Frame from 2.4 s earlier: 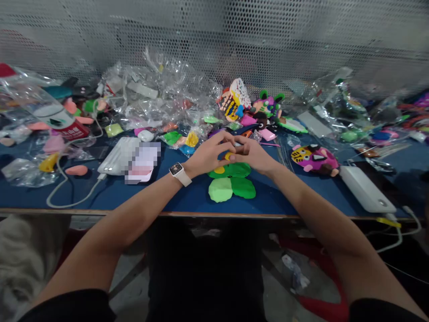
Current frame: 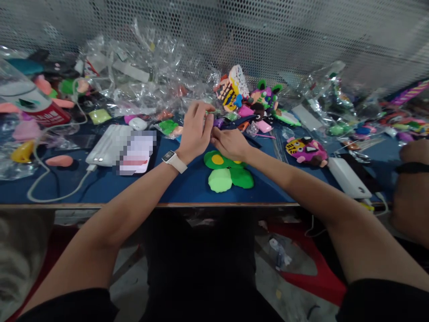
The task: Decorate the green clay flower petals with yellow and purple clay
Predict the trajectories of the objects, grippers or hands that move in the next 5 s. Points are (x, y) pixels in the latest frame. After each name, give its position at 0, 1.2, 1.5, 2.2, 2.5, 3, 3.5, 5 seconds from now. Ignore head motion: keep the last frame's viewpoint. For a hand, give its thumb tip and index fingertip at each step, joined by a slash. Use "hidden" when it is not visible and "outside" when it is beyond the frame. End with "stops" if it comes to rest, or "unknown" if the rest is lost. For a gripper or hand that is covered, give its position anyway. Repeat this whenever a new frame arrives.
yellow clay lump: (189, 129) (189, 129) (189, 129) (189, 129) (189, 129) (189, 129) (189, 129) (190, 108)
left hand: (215, 117)/(218, 112) (210, 113)/(215, 109) (211, 113)/(216, 110) (215, 115)/(216, 112) (217, 117)/(217, 115) (217, 117)/(217, 118) (216, 128)/(219, 129) (202, 104)/(197, 98)
right hand: (210, 138)/(211, 137) (224, 138)/(227, 143) unknown

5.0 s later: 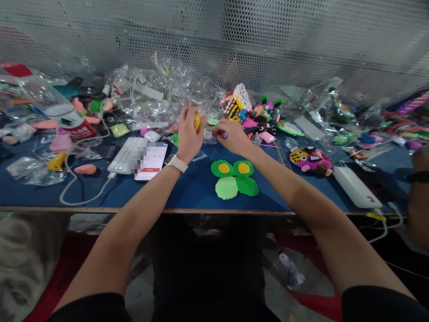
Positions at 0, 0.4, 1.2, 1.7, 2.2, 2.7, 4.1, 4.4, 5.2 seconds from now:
yellow clay lump: (198, 122) (207, 131) (217, 129) (216, 127) (215, 126) (213, 127) (211, 132) (211, 134) (215, 140)
clear plastic clay wrapper: (200, 123) (210, 124) (222, 127) (223, 125) (221, 125) (220, 126) (213, 129) (213, 131) (215, 136)
left hand: (209, 118)/(204, 114) (217, 132)/(212, 116) (224, 133)/(220, 124) (219, 129)/(218, 123) unknown
right hand: (214, 136)/(212, 138) (214, 130)/(215, 124) (224, 130)/(228, 130) (225, 128)/(225, 129) (222, 137)/(219, 123) (225, 132)/(225, 124) (216, 147)/(207, 133) (217, 147)/(207, 133) (214, 151)/(204, 135)

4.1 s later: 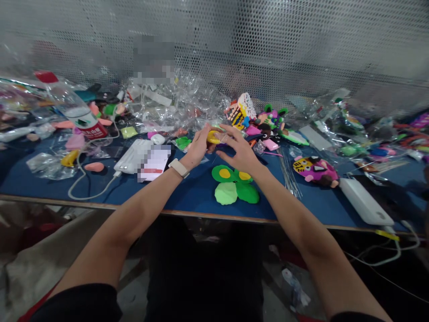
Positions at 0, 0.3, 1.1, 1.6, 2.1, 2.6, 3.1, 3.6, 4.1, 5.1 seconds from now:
yellow clay lump: (213, 137) (213, 138) (217, 144) (219, 147) (213, 139) (221, 131) (222, 137) (221, 137) (220, 143) (221, 144)
left hand: (207, 118)/(220, 136) (205, 115)/(222, 135) (216, 127)/(223, 137) (217, 130)/(217, 142) (208, 123)/(213, 134) (222, 132)/(221, 128) (220, 129)/(222, 136) (219, 129)/(222, 136) (221, 135)/(221, 132) (218, 132)/(220, 136)
right hand: (218, 151)/(210, 137) (219, 151)/(209, 137) (216, 155)/(207, 139) (214, 154)/(211, 145) (223, 143)/(215, 141) (228, 134)/(225, 128) (223, 141)/(224, 135) (223, 143)/(222, 134) (220, 148)/(217, 139) (217, 145)/(218, 140)

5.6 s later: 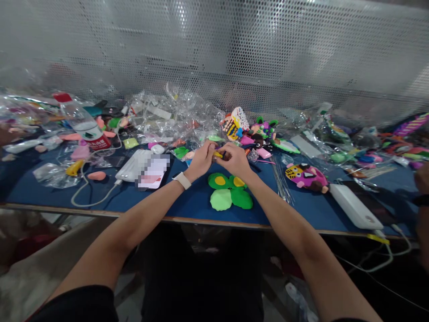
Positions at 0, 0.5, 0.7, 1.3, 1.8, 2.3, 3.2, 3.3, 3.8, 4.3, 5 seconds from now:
yellow clay lump: (218, 155) (217, 146) (218, 148) (241, 136) (241, 148) (237, 150) (230, 154) stops
clear plastic clay wrapper: (217, 153) (213, 147) (213, 149) (201, 152) (207, 161) hidden hidden hidden hidden hidden hidden
left hand: (216, 143)/(217, 148) (212, 137)/(210, 146) (214, 139)/(211, 148) (200, 131)/(198, 139) (203, 153)/(204, 149) (227, 165)/(235, 152) (223, 162)/(231, 155) (225, 164)/(232, 152) (224, 161)/(230, 152) (221, 160)/(225, 161) (222, 162)/(228, 153)
right hand: (214, 156)/(216, 155) (220, 148)/(224, 146) (218, 151)/(220, 146) (241, 135)/(244, 136) (238, 136)/(240, 141) (220, 153)/(224, 135) (219, 158)/(218, 146) (220, 155)/(221, 143) (218, 154)/(219, 137) (218, 161)/(213, 151) (216, 155)/(219, 142)

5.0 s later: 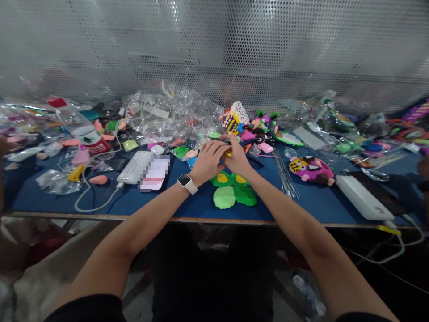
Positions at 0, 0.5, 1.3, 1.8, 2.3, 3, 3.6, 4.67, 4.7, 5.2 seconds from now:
yellow clay lump: (229, 152) (228, 153) (219, 144) (217, 152) (219, 149) (225, 151) (218, 147) stops
left hand: (223, 159)/(229, 150) (222, 157)/(227, 152) (217, 148)/(220, 142) (221, 154)/(222, 140) (218, 154)/(222, 148) (222, 157)/(224, 151) (217, 149)/(219, 146) stops
right hand: (217, 153)/(219, 139) (218, 152)/(219, 134) (220, 140)/(217, 141) (213, 150)/(216, 137) (212, 154)/(213, 136) (213, 152)/(214, 145) (245, 120)/(225, 134) stops

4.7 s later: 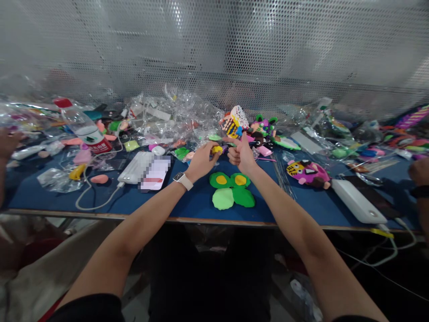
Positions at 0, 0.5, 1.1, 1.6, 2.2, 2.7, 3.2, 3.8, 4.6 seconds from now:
yellow clay lump: (217, 149) (218, 151) (218, 151) (218, 151) (217, 147) (219, 150) (221, 150) (222, 149) (227, 143)
left hand: (219, 152)/(219, 148) (219, 153)/(219, 150) (219, 153)/(219, 151) (219, 153)/(219, 152) (220, 150)/(219, 147) (217, 157)/(221, 146) (218, 151)/(221, 147) (221, 145)/(218, 156) (214, 145)/(212, 154)
right hand: (245, 126)/(223, 139) (244, 126)/(222, 140) (242, 126)/(222, 140) (238, 127)/(222, 141) (219, 143)/(221, 148) (214, 150)/(221, 158) (220, 140)/(223, 154) (216, 153)/(216, 146) (228, 145)/(225, 142)

